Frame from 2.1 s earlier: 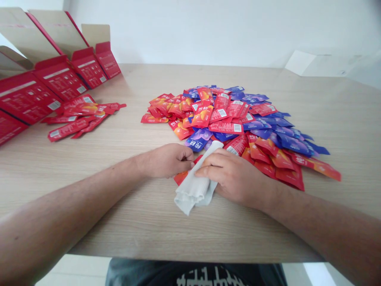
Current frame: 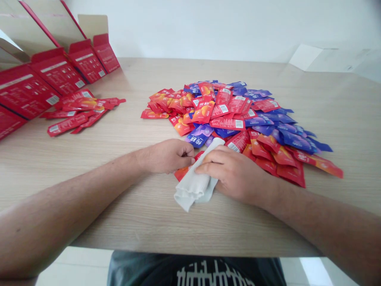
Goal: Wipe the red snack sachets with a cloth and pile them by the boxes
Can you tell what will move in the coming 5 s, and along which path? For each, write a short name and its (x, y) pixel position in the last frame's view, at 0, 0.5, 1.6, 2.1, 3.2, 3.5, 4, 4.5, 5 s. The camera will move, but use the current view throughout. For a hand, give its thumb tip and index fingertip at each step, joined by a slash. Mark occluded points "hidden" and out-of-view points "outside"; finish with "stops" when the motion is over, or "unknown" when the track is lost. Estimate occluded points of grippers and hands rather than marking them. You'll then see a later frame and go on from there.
white cloth: (196, 179) (195, 182) (194, 189) (197, 174) (196, 175) (197, 175) (194, 186) (197, 176) (194, 185)

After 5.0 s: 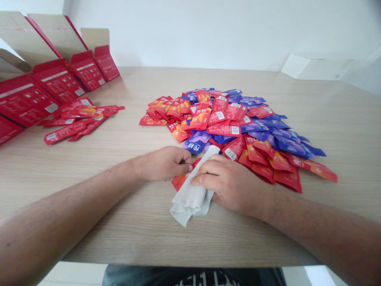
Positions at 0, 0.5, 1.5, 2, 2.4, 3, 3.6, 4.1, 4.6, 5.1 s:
white cloth: (193, 191) (194, 180) (194, 182) (192, 187) (192, 190) (193, 185) (194, 181) (192, 189) (192, 183) (192, 186)

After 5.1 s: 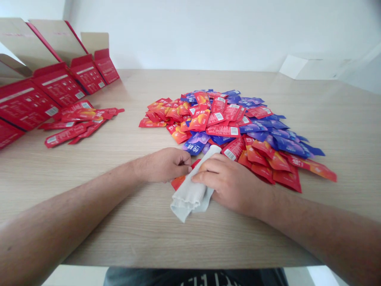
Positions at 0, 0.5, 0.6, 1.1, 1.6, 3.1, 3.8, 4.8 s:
white cloth: (192, 188) (192, 188) (194, 183) (192, 194) (193, 183) (194, 184) (198, 176) (236, 133)
red snack sachet: (183, 178) (182, 178) (181, 177) (183, 179) (182, 177) (182, 177) (175, 180) (199, 179)
right hand: (206, 185)/(195, 182) (205, 185)/(194, 182) (206, 184)/(194, 180) (204, 188)/(195, 185) (206, 184)/(194, 182) (207, 184)/(194, 181) (210, 174)/(197, 169) (226, 135)/(224, 114)

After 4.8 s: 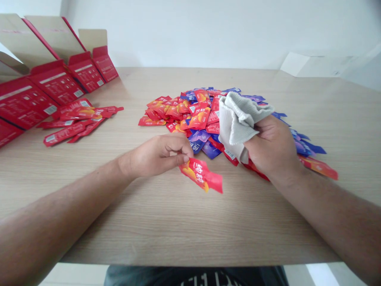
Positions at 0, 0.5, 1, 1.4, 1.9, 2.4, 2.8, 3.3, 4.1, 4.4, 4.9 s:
white cloth: (239, 124) (230, 131) (202, 161) (190, 176) (191, 189) (198, 169) (198, 168) (196, 182) (197, 179) stops
red snack sachet: (200, 174) (187, 173) (179, 181) (180, 170) (186, 168) stops
left hand: (188, 160)/(189, 163) (184, 168)/(187, 168) (188, 168)/(190, 162) (188, 167)/(187, 170) (191, 161)/(191, 164) (192, 158)/(193, 160) stops
right hand: (228, 127)/(227, 104) (223, 138)/(219, 130) (213, 158)/(202, 151) (200, 175)/(190, 172) (201, 180)/(191, 179) (208, 171)/(196, 170) (208, 170)/(196, 168) (206, 176)/(195, 174) stops

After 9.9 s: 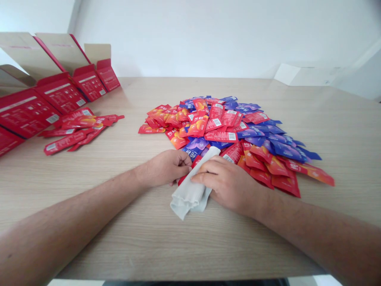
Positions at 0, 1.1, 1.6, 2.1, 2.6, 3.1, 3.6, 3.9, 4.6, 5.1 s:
white cloth: (192, 188) (193, 185) (190, 192) (189, 196) (193, 186) (190, 196) (193, 184) (193, 185) (192, 187) (191, 191)

